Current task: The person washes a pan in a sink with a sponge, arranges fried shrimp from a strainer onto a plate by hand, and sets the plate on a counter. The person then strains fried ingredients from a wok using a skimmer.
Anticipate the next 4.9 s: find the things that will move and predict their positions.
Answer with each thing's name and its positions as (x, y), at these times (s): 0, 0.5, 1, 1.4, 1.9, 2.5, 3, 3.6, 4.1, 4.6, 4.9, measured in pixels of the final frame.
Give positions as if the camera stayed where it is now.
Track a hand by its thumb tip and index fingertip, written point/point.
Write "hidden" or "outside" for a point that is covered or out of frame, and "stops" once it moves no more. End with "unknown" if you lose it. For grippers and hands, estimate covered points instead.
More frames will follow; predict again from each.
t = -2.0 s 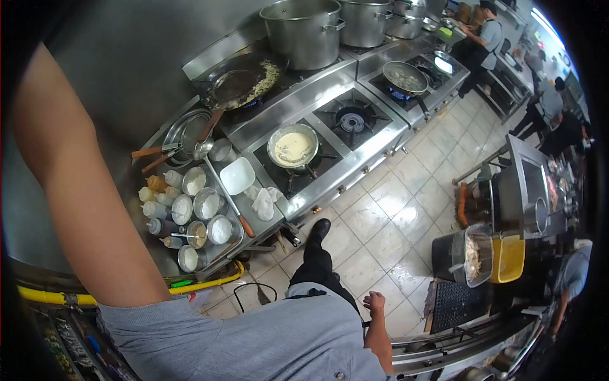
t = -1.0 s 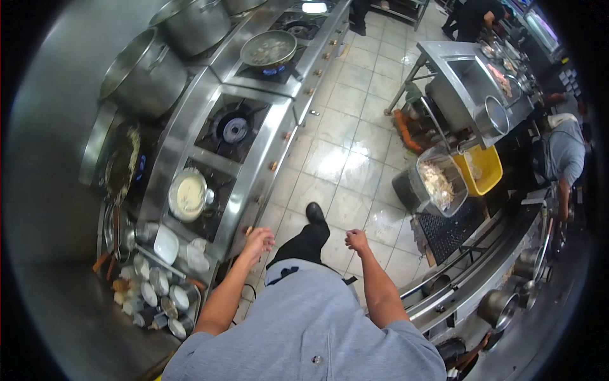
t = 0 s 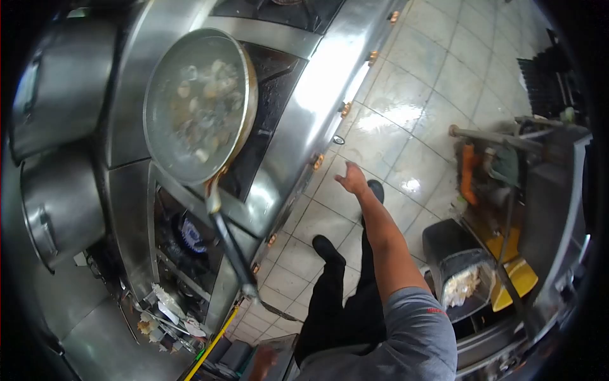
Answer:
orange frying pan with black handle: hidden hidden (430, 175) (459, 260) outside hidden hidden hidden hidden hidden hidden
blue sponge: hidden hidden hidden hidden hidden (537, 318) (537, 318) hidden (587, 207) hidden (571, 218)
left hand: (273, 351)/(273, 348) (311, 350)/(308, 343) (297, 351)/(295, 343) (291, 358)/(289, 351) outside (487, 379)/(478, 372) unknown
right hand: (339, 175)/(346, 164) (313, 158)/(312, 152) (428, 196)/(428, 201) (444, 333)/(454, 322) outside unknown

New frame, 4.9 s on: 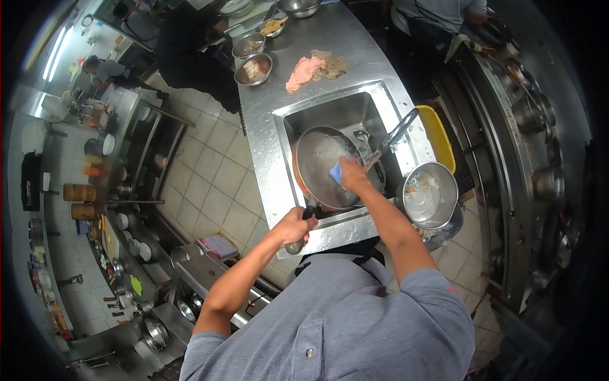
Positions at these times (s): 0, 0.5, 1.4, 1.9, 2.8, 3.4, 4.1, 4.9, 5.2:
orange frying pan with black handle: (327, 168) (330, 164) (329, 171) (331, 169) (326, 168) (313, 140) (352, 172) (324, 157) (332, 152)
blue sponge: (337, 172) (322, 190) (330, 177) (299, 160) (302, 195) (356, 170) (338, 142) (336, 144) (316, 176)
left hand: (317, 222)/(313, 223) (318, 225)/(314, 222) (316, 236)/(312, 231) (306, 230)/(298, 228) (312, 228)/(307, 224) (294, 203)/(285, 196) (334, 235)/(331, 235) (321, 220)/(316, 222) (320, 213)/(313, 212)
right hand: (338, 181)/(336, 164) (328, 188)/(324, 184) (333, 186)/(334, 167) (302, 163)/(302, 153) (306, 191)/(298, 182) (361, 179)/(364, 174) (332, 153)/(337, 143) (334, 160)/(332, 145) (321, 182)/(322, 173)

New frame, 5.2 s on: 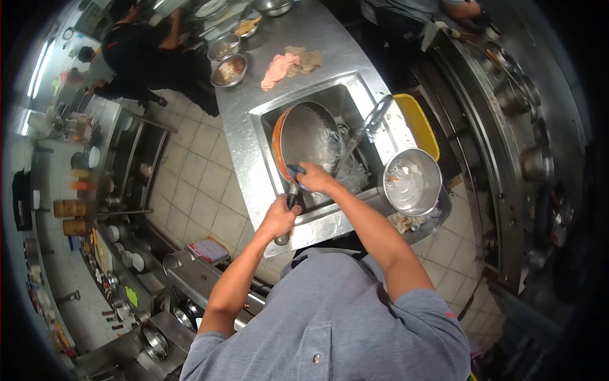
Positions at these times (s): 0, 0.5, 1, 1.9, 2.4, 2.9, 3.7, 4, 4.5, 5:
orange frying pan with black handle: (307, 145) (292, 135) (313, 163) (281, 138) (272, 159) (255, 232) outside outside outside outside
blue sponge: (296, 171) (370, 171) (409, 187) (409, 187) (409, 187) (409, 187) hidden hidden hidden hidden
curved chrome faucet: (377, 114) (377, 114) (377, 114) (375, 120) (367, 100) (376, 118) stops
left hand: (300, 207)/(293, 207) (274, 202)/(267, 194) (301, 217)/(294, 227) (266, 213)/(257, 207) (295, 251)/(285, 250) (323, 304)/(313, 303) outside outside outside (410, 365)/(412, 360)
right hand: (300, 177)/(301, 168) (370, 182)/(376, 164) (350, 165)/(348, 156) (365, 149)/(366, 148) (349, 136)/(350, 137) (389, 247)/(374, 240) (395, 298)/(391, 292) (422, 287)/(421, 283) (432, 286)/(432, 284) (370, 298)/(371, 296)

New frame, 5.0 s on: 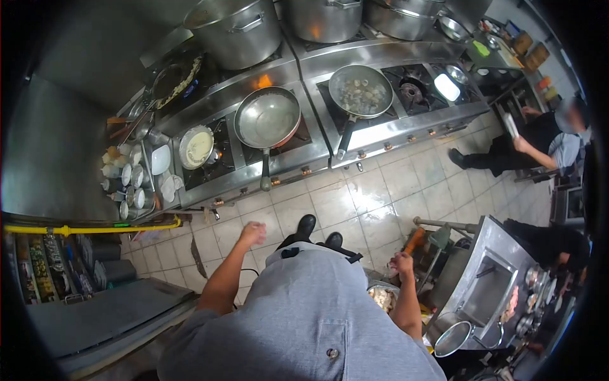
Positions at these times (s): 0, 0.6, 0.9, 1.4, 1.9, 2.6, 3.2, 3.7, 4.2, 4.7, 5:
white square bowl: (161, 159) (161, 159) (161, 159) (161, 159) (161, 159) (161, 159) (163, 169) stops
white cloth: (170, 186) (170, 186) (170, 186) (170, 186) (170, 186) (169, 187) (183, 182) stops
mesh skimmer with wooden handle: (167, 84) (167, 84) (167, 84) (167, 84) (167, 84) (167, 84) (167, 84) (163, 84) (181, 45) (178, 60) (166, 59)
left hand: (264, 224)/(262, 225) (273, 264)/(260, 254) (272, 260)/(260, 248) (232, 273)/(224, 262) (192, 272)/(188, 260) (155, 196)/(150, 188) (157, 185)/(160, 182) (149, 197)/(149, 189) (149, 216)/(151, 211) (160, 216)/(161, 211) (162, 223)/(164, 220)
right hand: (396, 253)/(394, 254) (372, 247)/(371, 248) (382, 246)/(381, 246) (336, 245)/(334, 245) (234, 237)/(237, 236) (171, 193)/(170, 183) (143, 156)/(148, 156) (125, 125)/(125, 128) (147, 101)/(152, 103) (164, 90)/(168, 93) (160, 78)/(166, 78)

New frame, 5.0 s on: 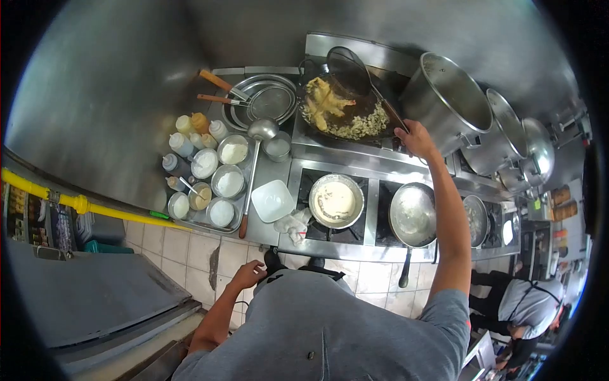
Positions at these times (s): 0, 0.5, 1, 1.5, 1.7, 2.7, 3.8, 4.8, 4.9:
mesh skimmer with wooden handle: (348, 70) (348, 72) (362, 106) (350, 86) (301, 65) (370, 76) (353, 97) (332, 92) (337, 93)
left hand: (265, 273)/(263, 265) (256, 266)/(254, 258) (231, 273)/(229, 268) (214, 271)/(213, 268) (219, 273)/(219, 270) (331, 257)/(338, 258) (247, 286)/(249, 287) (212, 289)/(214, 289) (212, 288)/(214, 288)
right hand: (397, 130)/(402, 136) (393, 130)/(399, 138) (367, 162)/(366, 172) (335, 138)/(329, 146) (289, 123)/(290, 133) (376, 147)/(379, 149) (377, 143)/(378, 152) (324, 133)/(321, 139) (320, 135)/(317, 141)

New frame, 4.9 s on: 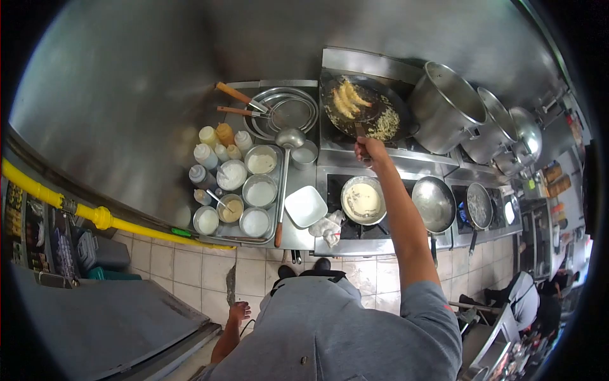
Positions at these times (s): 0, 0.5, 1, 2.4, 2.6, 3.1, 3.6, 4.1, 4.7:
mesh skimmer with wooden handle: (356, 102) (356, 100) (358, 100) (417, 126) (410, 156) outside outside outside outside
battered fried shrimp: (348, 98) (353, 97) (358, 96) (380, 103) (366, 126) (269, 360) outside outside (301, 377)
left hand: (246, 303)/(248, 303) (247, 277)/(246, 275) (241, 290)/(244, 291) (349, 310)/(344, 308) (356, 306)/(349, 297) outside/(343, 379) outside outside outside
right hand: (359, 136)/(358, 142) (360, 136)/(359, 143) (366, 137)/(364, 144) (401, 171)/(402, 175) (400, 236)/(400, 232) outside outside outside (306, 359)/(299, 351)

